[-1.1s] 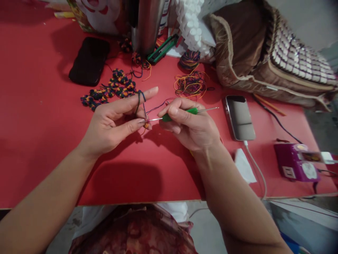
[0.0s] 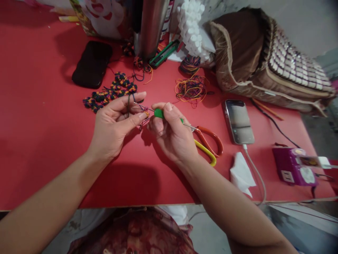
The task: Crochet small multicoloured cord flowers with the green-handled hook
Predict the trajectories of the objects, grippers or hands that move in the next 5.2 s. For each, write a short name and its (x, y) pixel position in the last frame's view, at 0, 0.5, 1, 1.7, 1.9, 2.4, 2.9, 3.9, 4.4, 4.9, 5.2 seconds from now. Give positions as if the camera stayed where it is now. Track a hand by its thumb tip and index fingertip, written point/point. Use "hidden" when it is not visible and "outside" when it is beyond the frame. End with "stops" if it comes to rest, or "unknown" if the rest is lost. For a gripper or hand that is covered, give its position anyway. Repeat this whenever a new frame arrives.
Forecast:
green-handled crochet hook: (168, 117) (168, 120) (170, 119) (170, 117) (171, 117) (172, 120) (173, 118) (170, 118) (171, 118) (166, 129) (169, 129)
small multicoloured cord flower in progress: (147, 115) (145, 117) (147, 117) (143, 113) (143, 113) (142, 120) (148, 117) stops
left hand: (149, 114)/(143, 94) (148, 114)/(141, 93) (150, 116)/(143, 93) (147, 105)/(137, 88) (139, 97)/(137, 90) (134, 97)/(130, 87) (151, 115)/(143, 85) (154, 115)/(143, 91) (156, 112)/(147, 92) (157, 115)/(144, 95) (156, 112)/(143, 92)
right hand: (166, 97)/(153, 107) (160, 106)/(147, 106) (172, 103)/(147, 109) (173, 92)/(154, 116) (172, 94)/(154, 114) (167, 102)/(152, 119) (170, 97)/(151, 114) (167, 99)/(151, 109) (166, 101)/(151, 111) (153, 115)/(149, 114) (159, 119)/(154, 112)

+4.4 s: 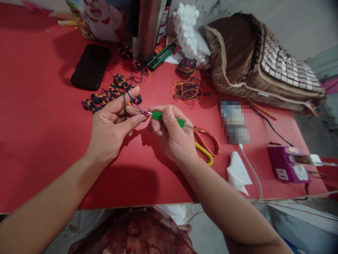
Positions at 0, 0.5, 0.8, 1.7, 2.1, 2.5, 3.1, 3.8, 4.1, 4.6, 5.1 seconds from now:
green-handled crochet hook: (167, 119) (164, 129) (166, 129) (177, 124) (185, 125) (189, 123) (174, 119) (163, 132) (171, 123) (176, 122) (188, 121)
small multicoloured cord flower in progress: (146, 115) (148, 116) (147, 116) (141, 114) (138, 119) (137, 124) (146, 117) (148, 117) (149, 119) (153, 132) (155, 141)
left hand: (153, 113)/(144, 94) (154, 116)/(141, 97) (153, 113)/(141, 94) (145, 114)/(137, 86) (144, 118)/(140, 87) (145, 122)/(148, 98) (151, 119)/(142, 89) (154, 119)/(144, 97) (152, 120)/(144, 95) (159, 135)/(162, 108) (159, 141)/(167, 117)
right hand: (163, 103)/(148, 113) (150, 116)/(147, 115) (156, 120)/(152, 113) (171, 112)/(157, 112) (175, 109)/(160, 115) (180, 106)/(165, 120) (173, 100)/(157, 111) (147, 124)/(144, 118) (167, 110)/(152, 113) (181, 92)/(163, 127) (183, 91)/(170, 129)

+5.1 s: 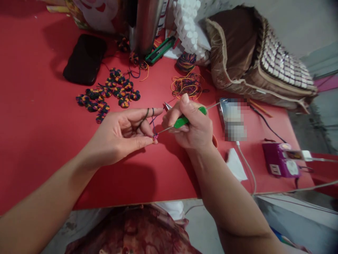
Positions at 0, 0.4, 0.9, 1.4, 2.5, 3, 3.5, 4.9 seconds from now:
green-handled crochet hook: (189, 118) (190, 119) (192, 120) (186, 129) (159, 148) (177, 137) (189, 124) (173, 117)
small multicoloured cord flower in progress: (155, 138) (154, 141) (153, 136) (149, 130) (143, 113) (144, 117) (145, 126) (147, 118)
left hand: (158, 138)/(167, 114) (158, 142)/(167, 121) (156, 136)/(163, 114) (155, 131)/(152, 110) (151, 114)/(147, 90) (149, 117)/(149, 100) (151, 127)/(162, 107) (150, 121)/(146, 95)
right hand: (184, 86)/(170, 126) (188, 90)/(168, 129) (194, 89)/(164, 126) (169, 107)/(158, 131) (134, 134)/(140, 125) (159, 119)/(150, 129) (179, 96)/(160, 124) (179, 83)/(154, 113)

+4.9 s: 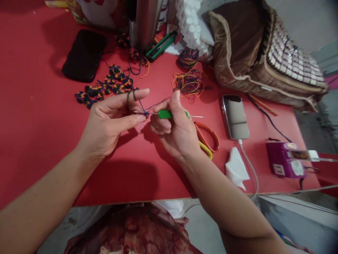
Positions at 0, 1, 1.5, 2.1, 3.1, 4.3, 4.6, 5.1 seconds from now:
green-handled crochet hook: (173, 114) (171, 114) (170, 118) (164, 128) (168, 124) (169, 130) (170, 130) (175, 124)
left hand: (149, 119)/(145, 92) (154, 116)/(143, 84) (151, 110)/(133, 78) (154, 114)/(138, 81) (150, 111)/(135, 77) (159, 117)/(144, 80) (151, 114)/(140, 83) (149, 109)/(135, 72)
right hand: (179, 79)/(153, 110) (183, 76)/(153, 111) (159, 99)/(149, 108) (149, 112)/(146, 114) (159, 112)/(149, 112) (152, 114)/(141, 113) (157, 122)/(145, 113) (169, 109)/(155, 112)

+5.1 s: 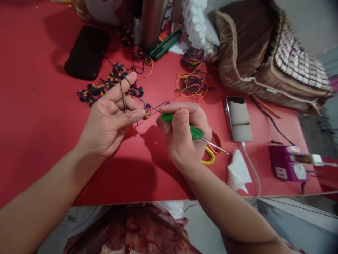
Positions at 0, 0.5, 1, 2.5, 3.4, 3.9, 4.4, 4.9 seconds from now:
green-handled crochet hook: (182, 126) (185, 125) (193, 124) (176, 116) (168, 125) (173, 113) (184, 114) (194, 114)
small multicoloured cord flower in progress: (147, 111) (145, 111) (143, 113) (146, 108) (152, 113) (148, 111) (156, 131) (158, 134)
left hand: (155, 110)/(140, 70) (152, 111)/(138, 78) (152, 115)/(144, 74) (154, 110)/(140, 79) (162, 118)/(149, 86) (154, 115)/(144, 79) (164, 133)/(168, 98) (164, 136)/(170, 102)
right hand: (176, 110)/(160, 113) (180, 108)/(164, 110) (190, 105)/(167, 114) (178, 88)/(160, 106) (157, 114)/(149, 108) (172, 88)/(157, 104) (183, 77)/(165, 108) (191, 74)/(172, 109)

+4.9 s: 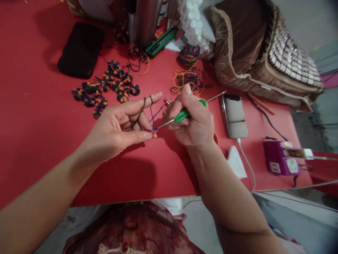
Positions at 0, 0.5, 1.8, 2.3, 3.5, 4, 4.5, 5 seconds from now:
green-handled crochet hook: (190, 111) (194, 113) (156, 148) (163, 141) (191, 113) (183, 115) (172, 112) (171, 116)
small multicoloured cord flower in progress: (154, 132) (152, 129) (141, 108) (140, 110) (147, 127) (152, 124) (150, 109) (146, 116)
left hand: (161, 134)/(166, 100) (157, 131)/(161, 97) (154, 110)/(146, 77) (152, 110)/(154, 80) (151, 127)/(165, 109) (159, 123)/(158, 95) (152, 112)/(146, 85) (158, 115)/(147, 80)
right hand: (186, 71)/(168, 107) (194, 72)/(171, 114) (128, 135)/(133, 119) (137, 129)/(140, 117) (184, 77)/(167, 113) (184, 73)/(161, 116) (192, 71)/(156, 112) (177, 83)/(151, 116)

